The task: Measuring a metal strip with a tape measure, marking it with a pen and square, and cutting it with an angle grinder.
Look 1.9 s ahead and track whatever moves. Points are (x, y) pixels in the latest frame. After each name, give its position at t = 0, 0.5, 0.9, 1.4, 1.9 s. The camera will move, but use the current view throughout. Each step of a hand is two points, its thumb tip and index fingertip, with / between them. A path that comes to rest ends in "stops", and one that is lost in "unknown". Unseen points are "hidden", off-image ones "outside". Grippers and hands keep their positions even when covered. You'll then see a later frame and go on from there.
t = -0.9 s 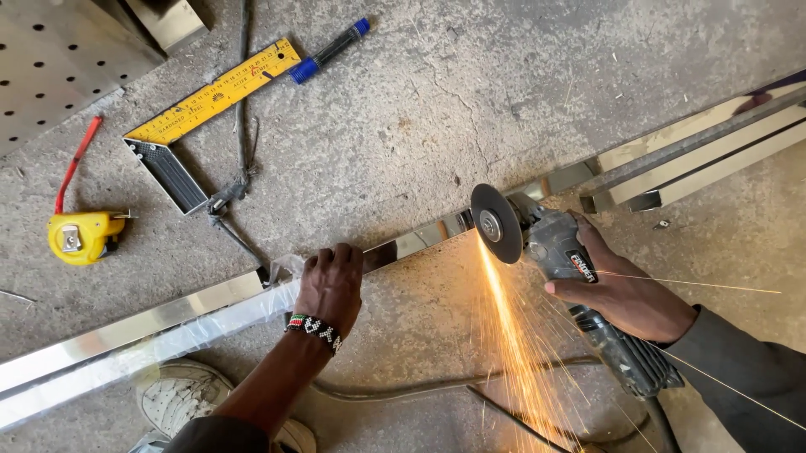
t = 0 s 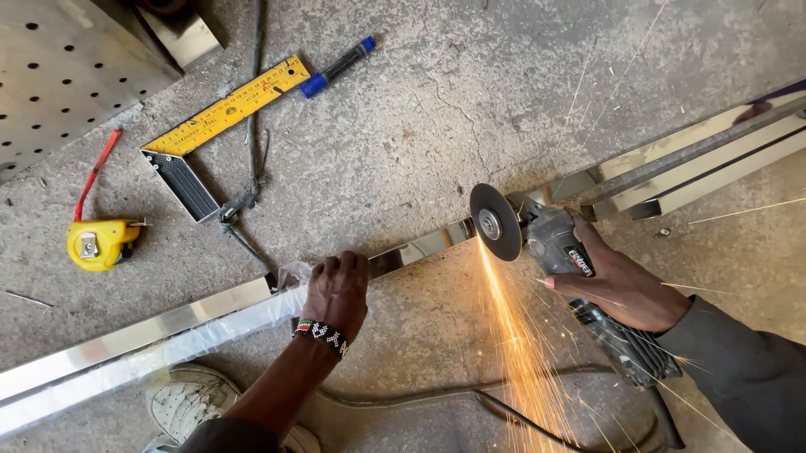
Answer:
grey and black angle grinder: (573, 274) (575, 275) (544, 246) (513, 203) (508, 226)
left hand: (344, 291)/(362, 265) (341, 291)/(360, 267) (476, 320)/(457, 275) (504, 328)/(533, 255) (502, 342)/(529, 275)
right hand: (551, 282)/(562, 205) (568, 276)/(587, 212) (540, 253)/(542, 199) (511, 194)/(505, 166) (506, 222)/(506, 182)

